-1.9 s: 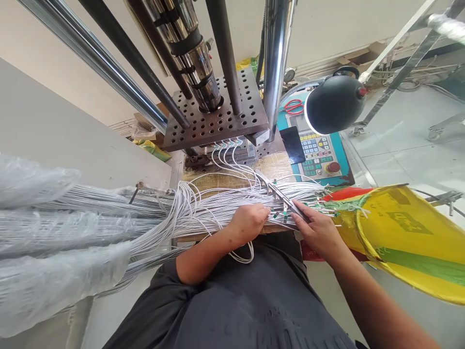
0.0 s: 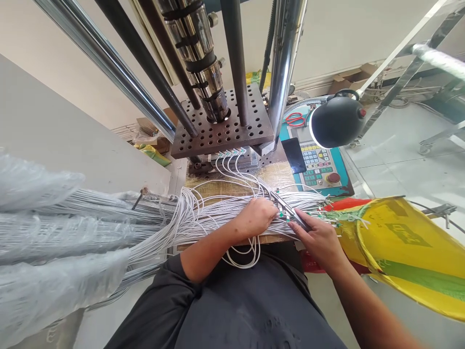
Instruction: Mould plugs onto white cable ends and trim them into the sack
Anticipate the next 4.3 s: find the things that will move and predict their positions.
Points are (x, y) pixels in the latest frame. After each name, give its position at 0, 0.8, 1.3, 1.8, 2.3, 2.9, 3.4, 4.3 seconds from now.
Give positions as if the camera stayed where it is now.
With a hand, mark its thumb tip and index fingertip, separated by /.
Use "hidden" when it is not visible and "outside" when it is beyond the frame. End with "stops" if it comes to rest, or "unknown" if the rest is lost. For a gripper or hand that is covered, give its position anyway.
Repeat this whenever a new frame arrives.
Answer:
long metal jig bar: (282, 204) (282, 203) (281, 202) (287, 206) (285, 205) (286, 204) (289, 206) (293, 208)
left hand: (277, 214)/(272, 218) (276, 213)/(269, 217) (274, 212)/(269, 217) (272, 185)/(273, 192) (268, 199)/(261, 210) (272, 209)/(266, 217) (271, 211)/(265, 218) (279, 208)/(267, 214)
right hand: (293, 222)/(293, 209) (292, 223)/(293, 209) (291, 222)/(292, 208) (292, 221)/(294, 207) (292, 222)/(294, 208) (297, 223)/(298, 210) (300, 226)/(301, 212) (303, 226)/(304, 213)

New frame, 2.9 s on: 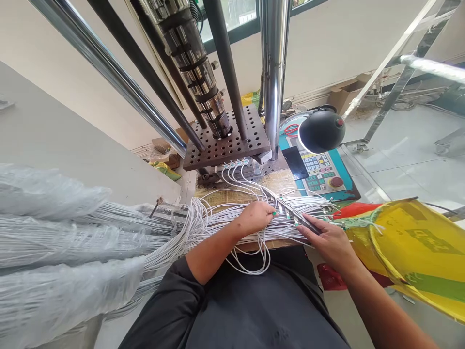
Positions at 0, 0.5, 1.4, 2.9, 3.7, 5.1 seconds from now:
bunch of white cables with green ends: (251, 264) (250, 264) (251, 263) (251, 262) (253, 262) (261, 261)
long metal jig bar: (289, 208) (292, 211) (296, 212) (300, 213) (308, 213) (293, 203)
left hand: (276, 214)/(271, 222) (275, 216)/(270, 223) (282, 212)/(271, 219) (278, 200)/(282, 196) (287, 206)/(279, 211) (241, 172)/(245, 173)
right hand: (300, 226)/(302, 214) (303, 229)/(305, 217) (307, 229)/(308, 217) (305, 228)/(308, 215) (317, 234)/(319, 222) (307, 223)/(313, 206)

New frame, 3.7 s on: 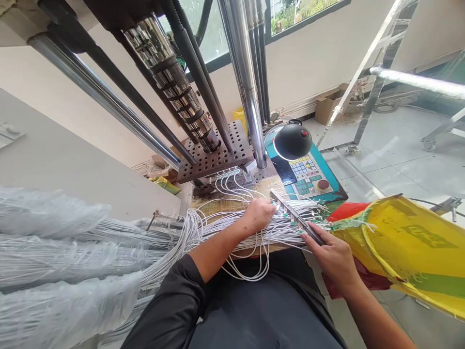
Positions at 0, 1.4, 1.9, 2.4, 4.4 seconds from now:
bunch of white cables with green ends: (249, 269) (256, 268) (260, 262) stops
long metal jig bar: (295, 215) (280, 207) (277, 206) (274, 206) hidden
bunch of white cables with moulded plugs: (231, 188) (232, 183) (225, 185) (228, 183) (199, 208)
long metal jig bar: (226, 174) (226, 174) (226, 174) (226, 174) (227, 189)
left hand: (276, 210)/(270, 216) (233, 181)/(236, 182) (229, 182)/(231, 185) (231, 182)/(233, 185) (187, 188)/(191, 186)
right hand: (305, 235)/(307, 223) (293, 225)/(299, 208) unknown

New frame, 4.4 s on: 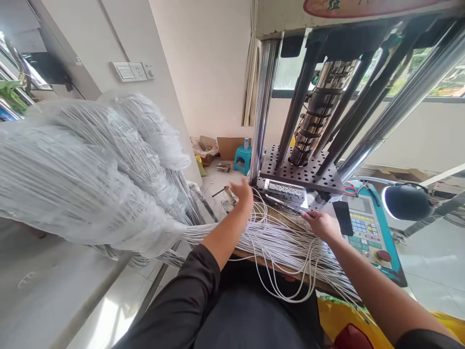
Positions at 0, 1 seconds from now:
left hand: (259, 183)/(258, 183) (301, 223)/(303, 225)
right hand: (301, 212)/(303, 215) (352, 266)/(352, 255)

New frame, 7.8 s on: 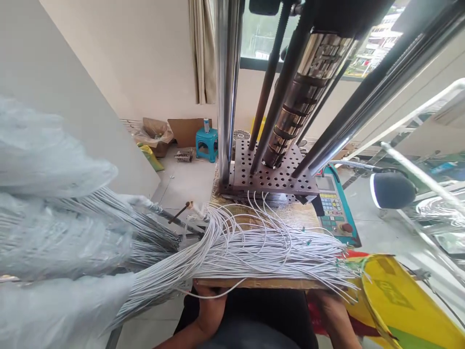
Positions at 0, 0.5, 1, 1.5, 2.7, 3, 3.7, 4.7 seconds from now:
bunch of white cables with green ends: (270, 228) (270, 228) (270, 228) (270, 228) (257, 217) (262, 219) (273, 221) (273, 221)

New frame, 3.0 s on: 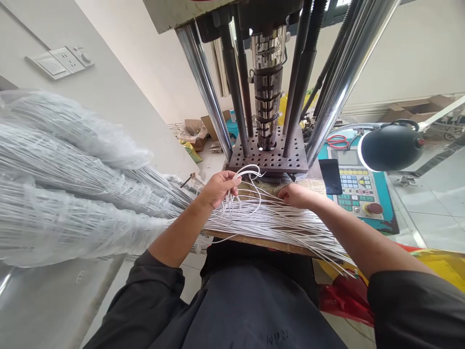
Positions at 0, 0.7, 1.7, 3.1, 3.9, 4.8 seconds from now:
bunch of white cables with green ends: (248, 186) (267, 192) stops
left hand: (243, 181)/(241, 180) (277, 212)/(278, 196) (252, 219)/(253, 202) (255, 214)/(258, 199) (278, 223)/(275, 224) (283, 224)/(291, 224)

